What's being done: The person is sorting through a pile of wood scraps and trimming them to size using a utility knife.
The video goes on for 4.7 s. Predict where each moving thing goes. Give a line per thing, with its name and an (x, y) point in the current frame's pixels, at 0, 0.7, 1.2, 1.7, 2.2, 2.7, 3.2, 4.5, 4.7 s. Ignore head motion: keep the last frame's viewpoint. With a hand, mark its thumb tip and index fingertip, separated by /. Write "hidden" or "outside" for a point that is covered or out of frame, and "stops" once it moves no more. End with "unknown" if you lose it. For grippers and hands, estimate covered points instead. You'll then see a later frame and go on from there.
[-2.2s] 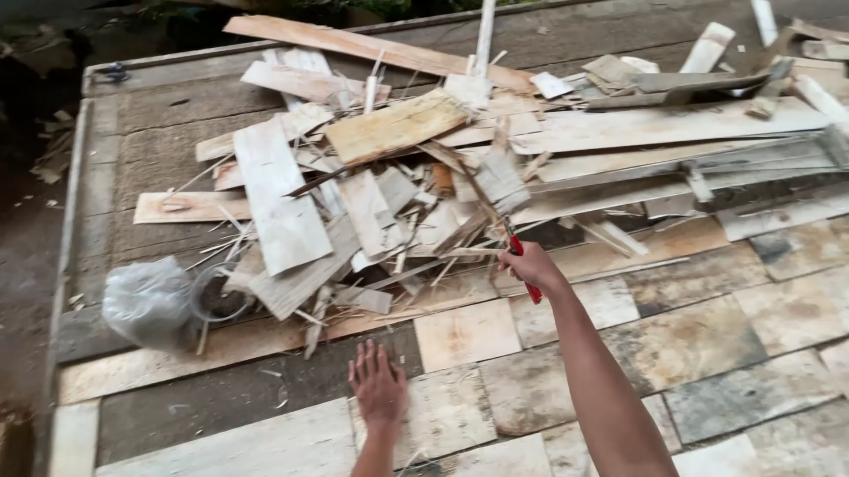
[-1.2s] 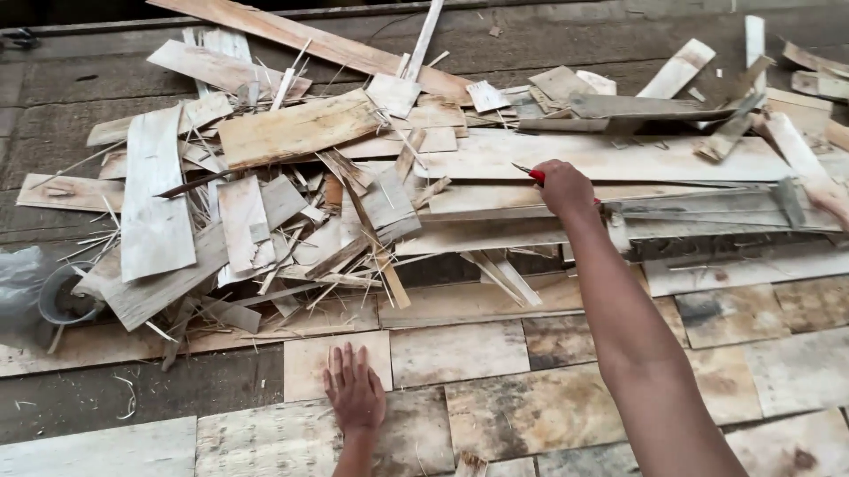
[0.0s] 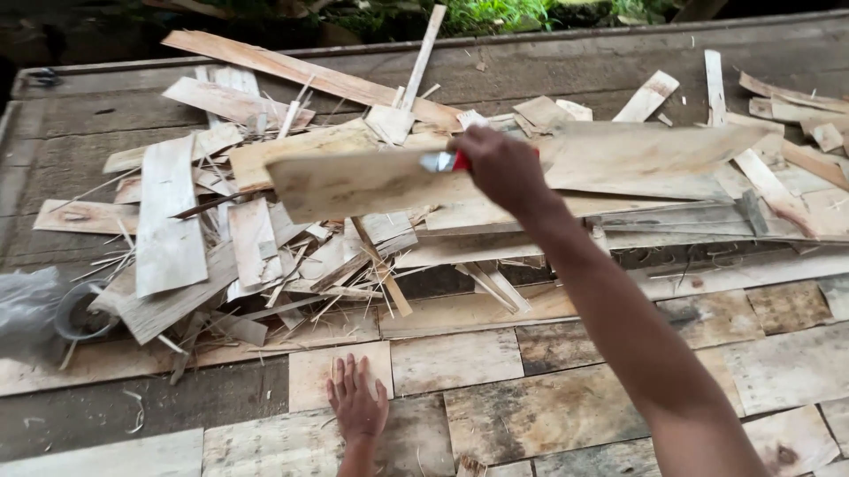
red utility knife: (454, 162) outside outside outside (166, 428) (156, 419) (166, 396) (156, 400) (153, 404)
long wide pale veneer sheet: (517, 167) outside outside outside outside outside outside stops
left hand: (380, 382)/(362, 357) outside outside outside outside outside outside outside outside
right hand: (462, 144)/(457, 143) outside outside outside (161, 441)/(166, 440) (150, 431)/(162, 430) (155, 420)/(166, 389) (154, 407)/(157, 396) (154, 412)/(155, 401)

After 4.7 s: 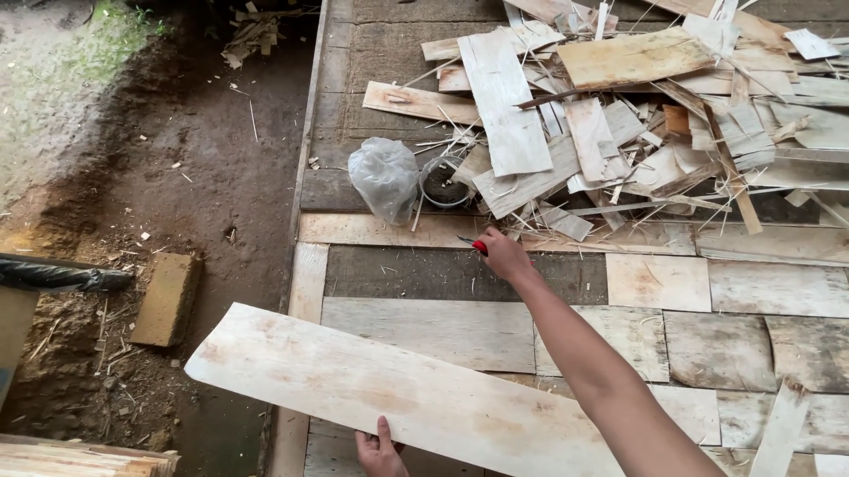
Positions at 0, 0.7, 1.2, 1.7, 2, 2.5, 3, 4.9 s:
red utility knife: (479, 246) (475, 251) (486, 244) (515, 224) (525, 224) (670, 140) (668, 345) outside
long wide pale veneer sheet: (401, 396) (401, 396) (402, 393) (398, 390) (396, 386) (408, 380) (424, 397) hidden
yellowish veneer board: (635, 60) (635, 60) (635, 60) (635, 60) (635, 60) (635, 60) (635, 60) outside
small grey-brown wood scrap: hidden hidden hidden (537, 220) (542, 215) (631, 117) (656, 104) hidden
left hand: (379, 421)/(375, 416) (379, 423)/(372, 419) (380, 420)/(374, 416) (380, 419)/(369, 409) (380, 415)/(369, 407) (385, 404)/(377, 396) (397, 420)/(393, 414) unknown
right hand: (481, 253)/(480, 245) (474, 255)/(478, 250) (478, 244)/(482, 249) (504, 227)/(534, 220) (516, 229)/(525, 225) (645, 116)/(662, 130) (639, 332)/(633, 332) outside

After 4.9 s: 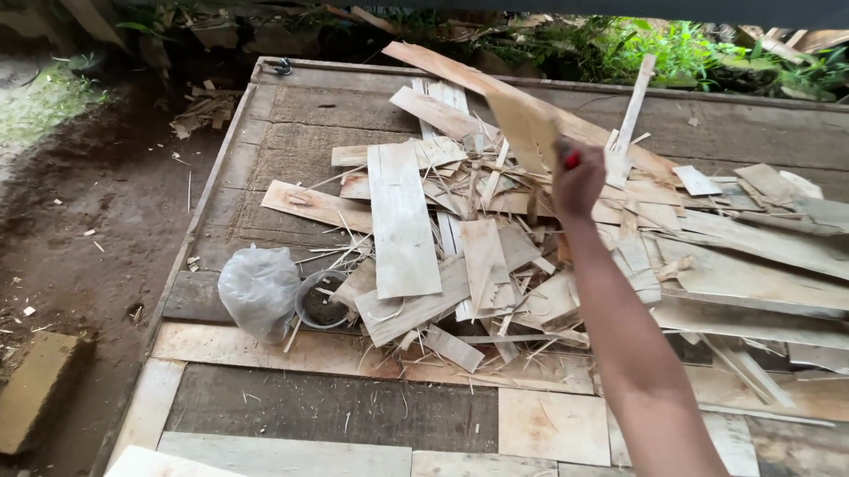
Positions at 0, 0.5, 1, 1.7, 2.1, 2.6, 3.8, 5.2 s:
red utility knife: (572, 159) (731, 174) outside outside outside outside outside outside
yellowish veneer board: (527, 133) (620, 118) (612, 238) stops
right hand: (554, 145)/(565, 157) (727, 133)/(732, 138) (677, 469)/(679, 474) outside outside outside outside outside

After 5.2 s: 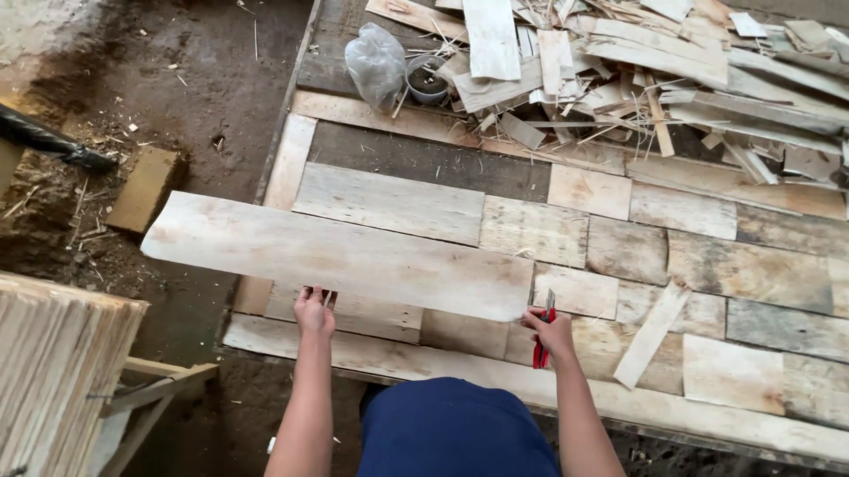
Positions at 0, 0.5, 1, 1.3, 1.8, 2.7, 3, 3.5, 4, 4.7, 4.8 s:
red utility knife: (545, 330) (501, 323) (487, 268) (485, 229) (482, 220) (510, 306) (532, 337) (590, 358) (640, 354) (608, 353) (582, 349)
long wide pale veneer sheet: (338, 256) (311, 244) (301, 201) (305, 170) (317, 158) (330, 232) (342, 270) (400, 287) (449, 292) (485, 280) (504, 282)
left hand: (315, 285)/(314, 279) (291, 274)/(291, 268) (282, 231)/(277, 227) (286, 199)/(280, 195) (298, 187)/(291, 181) (304, 263)/(296, 259) (317, 300)/(307, 294) (375, 318)/(365, 313) (427, 324)/(414, 320) (472, 316)/(463, 309) (480, 318)/(473, 309)
right hand: (523, 316)/(528, 313) (485, 308)/(490, 305) (471, 253)/(477, 251) (467, 219)/(474, 217) (473, 209)/(479, 208) (511, 278)/(515, 283) (528, 311)/(533, 314) (580, 332)/(584, 337) (627, 331)/(631, 332) (614, 323)/(608, 327) (595, 318)/(587, 324)

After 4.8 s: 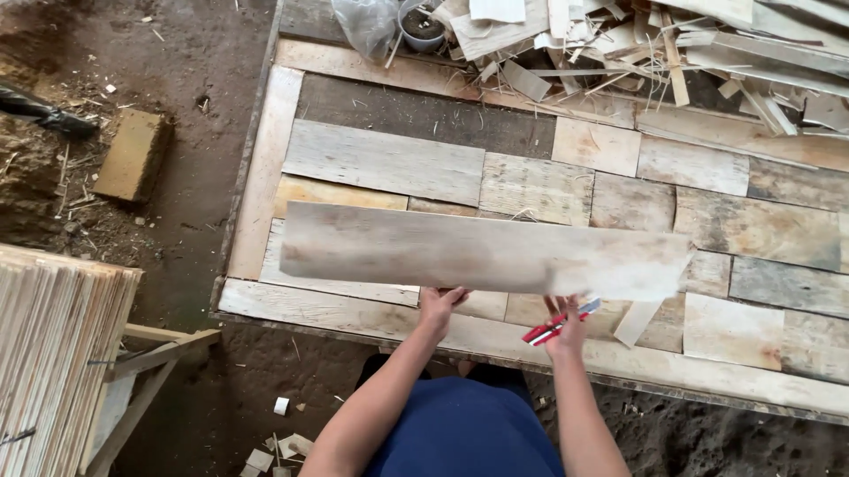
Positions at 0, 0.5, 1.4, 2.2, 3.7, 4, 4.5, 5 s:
red utility knife: (561, 322) (568, 324) (564, 336) (559, 332) (414, 237) stops
long wide pale veneer sheet: (486, 254) (513, 266) (499, 274) (492, 275) (488, 268) stops
left hand: (461, 290)/(454, 280) (292, 270)/(301, 250) (337, 262)/(322, 246) (336, 263)/(321, 249) (395, 258)/(398, 232) stops
right hand: (576, 292)/(568, 297) (584, 292)/(581, 304) (561, 312)/(574, 320) (556, 314)/(563, 318) (405, 243)/(416, 251) stops

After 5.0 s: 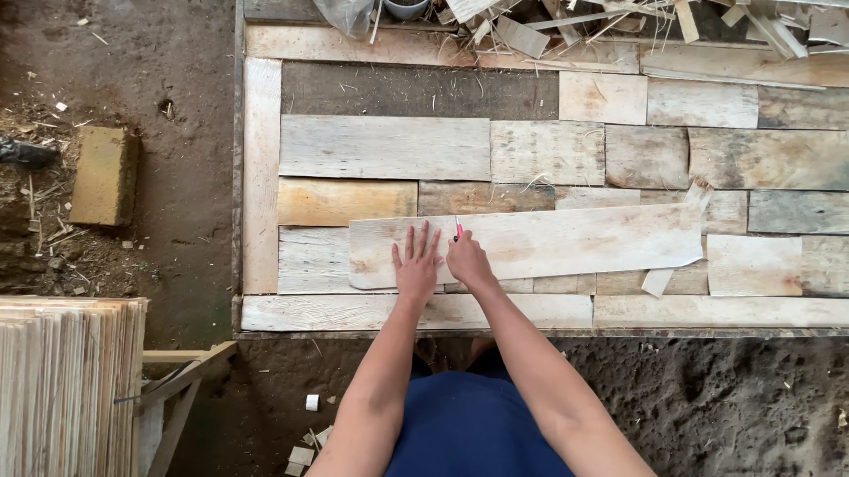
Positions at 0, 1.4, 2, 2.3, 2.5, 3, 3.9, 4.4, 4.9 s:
red utility knife: (459, 232) (463, 278) (565, 286) (671, 292) (682, 289) (676, 289) (681, 303) (515, 279) (499, 286)
long wide pale veneer sheet: (525, 244) (525, 244) (525, 244) (525, 244) (525, 244) (525, 244) (551, 239) stops
narrow pale wood strip with a frayed brown end: (659, 280) (659, 280) (659, 280) (659, 280) (659, 280) (660, 285) (754, 255) (477, 224) (466, 239)
left hand: (441, 259)/(439, 230) (440, 258)/(439, 229) (441, 258)/(442, 229) (446, 264)/(446, 234) (464, 271)/(454, 237) (469, 294)/(480, 227) (481, 282)/(491, 221) (451, 250)/(452, 228) (465, 269)/(457, 238)
right hand: (453, 241)/(461, 246) (457, 289)/(465, 292) (551, 289)/(549, 294) (639, 289)/(659, 295) (649, 283)/(676, 292) (654, 281)/(675, 288) (671, 276)/(694, 288) (496, 276)/(502, 270) (482, 286)/(484, 283)

